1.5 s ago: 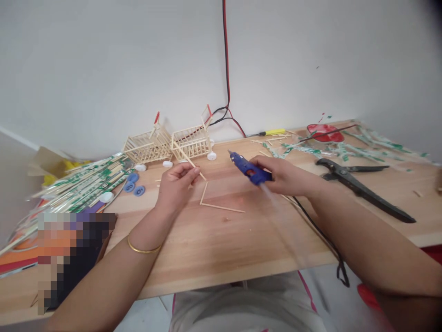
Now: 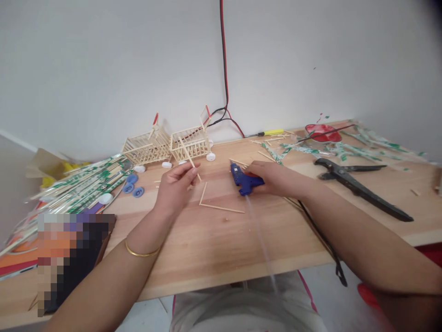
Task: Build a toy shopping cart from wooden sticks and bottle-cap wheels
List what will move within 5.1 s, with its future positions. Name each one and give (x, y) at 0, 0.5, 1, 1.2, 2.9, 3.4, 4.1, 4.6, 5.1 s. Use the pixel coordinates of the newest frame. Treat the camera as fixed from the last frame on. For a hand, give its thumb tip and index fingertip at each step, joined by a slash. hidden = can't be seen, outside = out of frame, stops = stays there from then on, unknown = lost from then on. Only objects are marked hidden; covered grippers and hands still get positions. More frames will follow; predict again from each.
blue hot glue gun: (243, 181) (271, 179) stops
single wooden stick: (191, 160) (212, 181) (220, 188) (213, 181) (222, 191) (222, 191) (223, 191) stops
left hand: (199, 170)/(200, 165) (204, 180)/(212, 180) (214, 189)/(219, 186) (200, 178)/(203, 176) unknown
right hand: (251, 190)/(246, 180) (261, 181)/(252, 173) (224, 193)/(224, 191) (230, 187)/(226, 188) (229, 188)/(228, 194) (228, 187)/(228, 193) (228, 189)/(229, 193) (227, 189)/(229, 193) (248, 178)/(245, 182)

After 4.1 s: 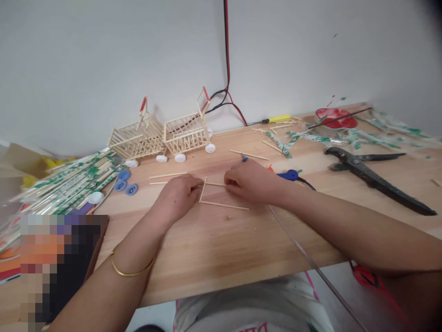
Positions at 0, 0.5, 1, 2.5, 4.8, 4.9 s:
right hand: (230, 185)/(231, 188) (229, 184)/(231, 188) (253, 172)/(249, 177) (256, 185)/(260, 190) (251, 183)/(257, 189) (252, 183)/(257, 189)

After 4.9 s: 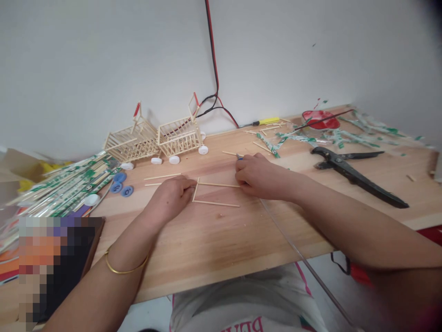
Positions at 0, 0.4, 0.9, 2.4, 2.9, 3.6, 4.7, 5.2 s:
pair of wooden sticks: (162, 180) (162, 180) (162, 180) (162, 180) (162, 180) (162, 177) (166, 181) (172, 181)
right hand: (241, 183)/(247, 188) (241, 182)/(247, 187) (243, 182)/(248, 187) (244, 156)/(242, 158) (248, 153)/(246, 156) (241, 161)/(241, 164) stops

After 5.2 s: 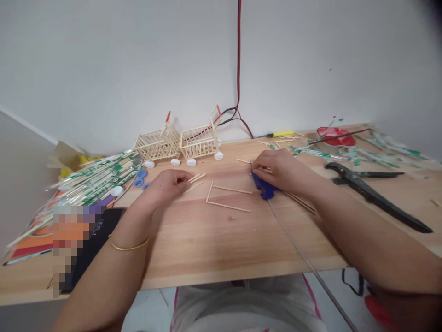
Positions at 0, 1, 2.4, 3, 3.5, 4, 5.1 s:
blue hot glue gun: (264, 185) (264, 185) (289, 148) (282, 165) (275, 179) (273, 182) (277, 181)
pair of wooden sticks: (193, 179) (190, 182) hidden hidden (179, 181) stops
left hand: (191, 183)/(192, 187) (182, 185)/(190, 183) (192, 173)/(193, 173) (193, 177)/(195, 178) (202, 198)/(204, 201) (203, 202)/(205, 203) (206, 200)/(207, 205)
right hand: (257, 169)/(255, 173) (256, 171)/(254, 174) (290, 170)/(288, 162) (284, 179)/(284, 173) (279, 191)/(276, 183) (283, 187)/(276, 178) (245, 190)/(246, 191)

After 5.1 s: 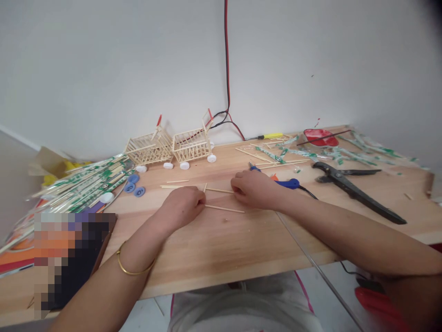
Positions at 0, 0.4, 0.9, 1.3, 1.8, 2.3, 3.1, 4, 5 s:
left hand: (200, 203)/(201, 208) (194, 204)/(196, 211) (197, 204)/(195, 211) (196, 204)/(195, 209) (196, 204)/(195, 210) (201, 193)/(197, 202) (203, 196)/(200, 200) (202, 194)/(199, 202) (205, 196)/(198, 203)
right hand: (238, 192)/(239, 193) (238, 202)/(240, 202) (237, 208)/(240, 209) (237, 208)/(240, 209) (238, 208)/(240, 209) (240, 197)/(238, 199) (246, 191)/(244, 194) (245, 192)/(243, 194) (235, 207)/(237, 209)

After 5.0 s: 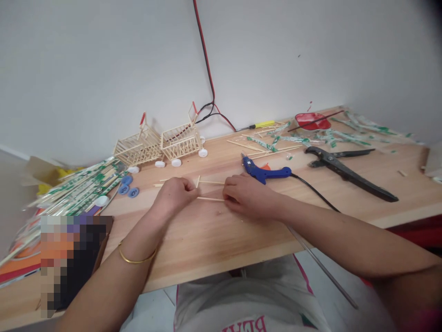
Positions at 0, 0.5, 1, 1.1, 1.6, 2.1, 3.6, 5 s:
left hand: (198, 192)/(191, 199) (196, 190)/(192, 199) (202, 189)/(197, 186) (202, 188)/(198, 187) (203, 190)/(202, 188) (203, 187)/(200, 185) stops
right hand: (227, 200)/(230, 202) (227, 198)/(230, 200) (228, 196)/(229, 195) (229, 190)/(229, 189) (226, 185)/(228, 187) (227, 185)/(228, 187) (228, 181)/(228, 185) (230, 180)/(230, 184)

